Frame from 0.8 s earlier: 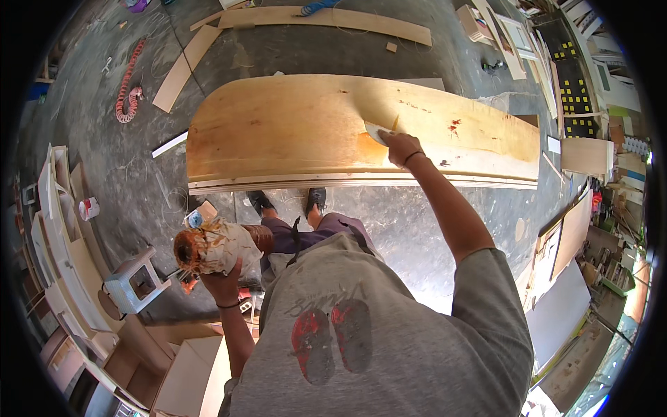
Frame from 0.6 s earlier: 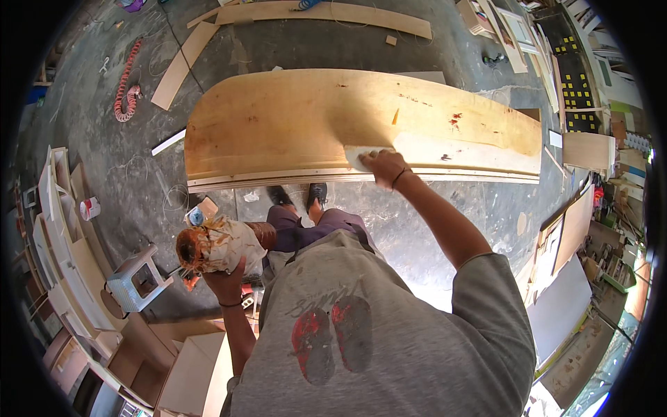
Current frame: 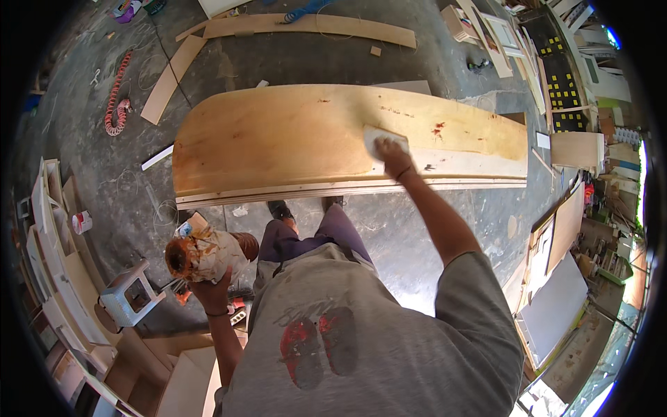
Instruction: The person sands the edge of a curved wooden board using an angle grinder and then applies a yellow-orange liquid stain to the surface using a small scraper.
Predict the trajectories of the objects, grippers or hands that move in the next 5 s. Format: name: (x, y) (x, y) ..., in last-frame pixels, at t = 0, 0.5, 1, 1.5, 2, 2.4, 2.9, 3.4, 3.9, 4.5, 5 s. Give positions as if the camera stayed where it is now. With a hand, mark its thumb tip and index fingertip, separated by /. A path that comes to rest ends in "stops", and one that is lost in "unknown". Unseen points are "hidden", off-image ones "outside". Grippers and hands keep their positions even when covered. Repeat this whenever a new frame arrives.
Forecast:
rag-wrapped plastic bottle: (212, 256) (258, 257) (275, 260) (281, 256) (287, 249) (288, 246) (300, 243) (303, 249) (304, 265) (322, 283) (381, 308)
white stained scraper: (384, 143) (374, 160) (402, 148) (407, 154) (426, 162) (440, 154) (432, 180) (425, 183) (453, 168) (448, 176) (515, 172)
left hand: (230, 267)/(192, 253) (279, 264)/(236, 259) (298, 268)/(253, 263) (303, 265)/(261, 255) (308, 262)/(266, 248) (307, 258)/(263, 245) (320, 257)/(276, 239) (324, 261)/(280, 246) (321, 274)/(278, 265) (340, 290)/(296, 291) (399, 312)/(358, 313)
right hand: (388, 158)/(376, 139) (389, 171)/(374, 161) (418, 161)/(403, 145) (422, 164)/(408, 151) (440, 175)/(426, 160) (449, 167)/(439, 149) (443, 194)/(429, 181) (437, 193)/(423, 181) (463, 178)/(451, 163) (461, 187)/(447, 176) (524, 188)/(514, 165)

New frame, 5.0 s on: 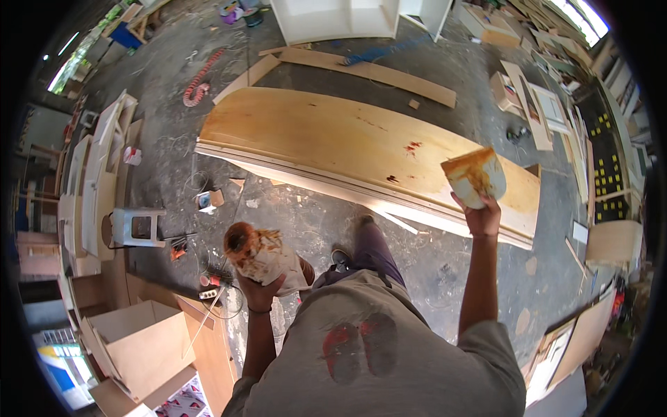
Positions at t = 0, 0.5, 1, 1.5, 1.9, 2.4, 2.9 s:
rag-wrapped plastic bottle: (267, 261) (340, 227) (419, 197) (430, 185) (439, 181) (441, 183) (436, 177)
white stained scraper: (474, 177) (489, 206) (481, 212) (467, 213) (473, 208) (519, 183) (542, 177)
left hand: (282, 276)/(245, 251) (354, 256)/(326, 209) (414, 219)/(421, 176) (430, 195)/(429, 167) (438, 190)/(436, 162) (437, 198)/(442, 165) (435, 198)/(432, 156)
right hand: (485, 196)/(477, 173) (521, 216)/(498, 191) (505, 209)/(481, 197) (487, 202)/(461, 194) (494, 198)/(465, 189) (541, 191)/(516, 171) (570, 193)/(548, 162)

